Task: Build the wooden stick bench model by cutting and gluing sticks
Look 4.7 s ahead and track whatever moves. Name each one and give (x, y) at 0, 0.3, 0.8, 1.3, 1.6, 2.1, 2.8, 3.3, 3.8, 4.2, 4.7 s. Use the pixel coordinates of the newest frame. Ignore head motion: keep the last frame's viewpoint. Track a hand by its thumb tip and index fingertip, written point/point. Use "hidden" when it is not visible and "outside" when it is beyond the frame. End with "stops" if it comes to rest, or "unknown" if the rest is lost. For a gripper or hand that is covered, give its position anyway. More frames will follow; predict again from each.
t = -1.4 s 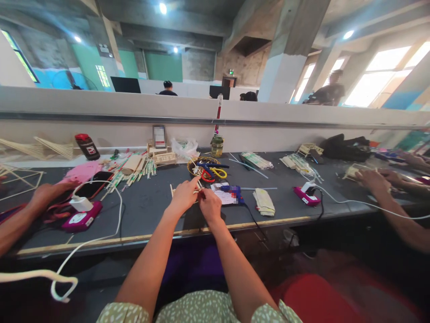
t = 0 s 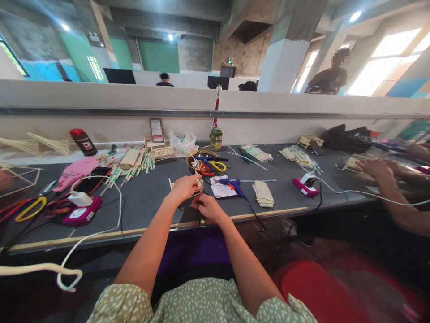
short thin wooden stick: (199, 183) (198, 184) (199, 184) (199, 184) (199, 184) (200, 183) (201, 183) (199, 184) (202, 185) (194, 192) (191, 192)
left hand: (196, 187)/(202, 178) (196, 187)/(199, 182) (195, 186)/(195, 188) (195, 184)/(195, 189) (195, 184)/(195, 189) (197, 184)/(197, 187) (197, 184)/(197, 188) (196, 184)/(197, 188) (186, 188)/(187, 185) (195, 195)/(198, 194) (191, 193)/(193, 193)
right hand: (197, 204)/(192, 206) (201, 188)/(198, 188) (200, 186)/(198, 185) (200, 187)/(198, 187) (201, 187)/(198, 187) (202, 187)/(198, 187) (202, 188)/(203, 185) (200, 187)/(198, 186) (203, 189)/(201, 189) (197, 197)/(194, 196) (207, 187)/(204, 186)

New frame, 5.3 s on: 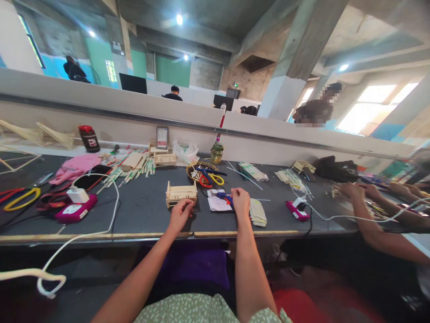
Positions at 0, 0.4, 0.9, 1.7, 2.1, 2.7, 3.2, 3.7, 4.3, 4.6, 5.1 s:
blue hot glue gun: (228, 197) (229, 198) (231, 196) (229, 189) (215, 195) stops
right hand: (233, 191)/(230, 193) (232, 204)/(235, 204) (234, 204)/(237, 201) (224, 194)/(225, 194) (209, 203)/(210, 201) (208, 204)/(210, 208) (208, 203)/(210, 209) (208, 203)/(211, 209) (208, 204)/(210, 209) (208, 204)/(209, 206) (208, 203)/(209, 205)

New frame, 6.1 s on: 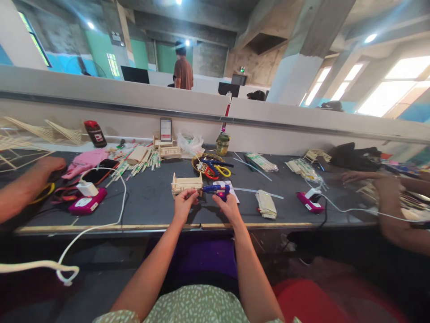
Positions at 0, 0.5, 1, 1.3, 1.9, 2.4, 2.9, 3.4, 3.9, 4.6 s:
blue hot glue gun: (220, 189) (220, 189) (220, 190) (220, 190) (220, 190) (220, 190) (220, 190) (226, 187) (237, 184) (221, 187)
left hand: (199, 194)/(197, 192) (199, 194)/(196, 193) (199, 194)/(196, 194) (199, 194)/(196, 193) (199, 194)/(195, 194) (199, 194)/(195, 195) (199, 194)/(195, 195) (199, 194)/(196, 193) (199, 194)/(197, 192) (193, 188)/(191, 187)
right hand: (214, 196)/(216, 200) (213, 196)/(214, 198) (213, 196)/(214, 197) (213, 196)/(214, 198) (213, 196)/(214, 198) (213, 196)/(214, 200) (212, 196)/(216, 201) (219, 193)/(220, 198) (230, 188)/(232, 189) (216, 194)/(215, 196)

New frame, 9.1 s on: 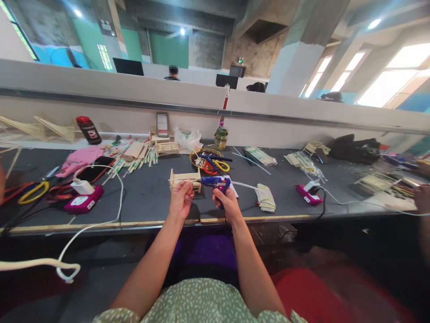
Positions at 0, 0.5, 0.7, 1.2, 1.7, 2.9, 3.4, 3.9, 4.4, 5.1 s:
blue hot glue gun: (220, 182) (220, 182) (220, 182) (220, 183) (220, 183) (233, 179) (239, 185) (238, 189) stops
left hand: (193, 183)/(188, 186) (193, 183)/(187, 184) (193, 183)/(187, 185) (193, 183)/(188, 185) (193, 183)/(189, 184) (194, 184)/(191, 184) (198, 188)/(197, 187) stops
right hand: (215, 189)/(213, 192) (215, 189)/(213, 193) (215, 189)/(213, 193) (215, 190)/(214, 193) (215, 190)/(214, 194) (228, 182)/(226, 185) (235, 187)/(237, 192) (213, 185)/(210, 185) (198, 188)/(195, 189) (197, 188)/(195, 188)

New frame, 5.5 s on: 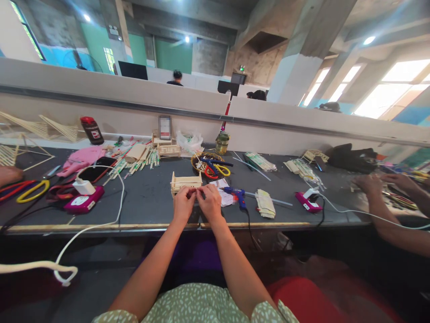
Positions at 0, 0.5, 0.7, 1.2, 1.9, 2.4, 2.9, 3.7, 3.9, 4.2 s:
short thin wooden stick: (196, 188) (197, 187) (199, 187) (199, 187) (200, 190) (207, 191) (202, 189) (200, 186) stops
left hand: (197, 192)/(198, 192) (195, 190)/(198, 189) (197, 190)/(199, 189) (197, 189)/(199, 188) (199, 194)/(202, 193) (207, 195)/(209, 194) (203, 193)/(204, 192) (198, 187)/(200, 186) stops
right hand: (199, 191)/(197, 192) (199, 189)/(198, 190) (201, 189)/(198, 190) (206, 189)/(202, 189) (216, 189)/(217, 185) (212, 191)/(212, 186) (211, 190)/(211, 187) (208, 194)/(207, 187) (207, 194)/(207, 188) (206, 193)/(205, 184)

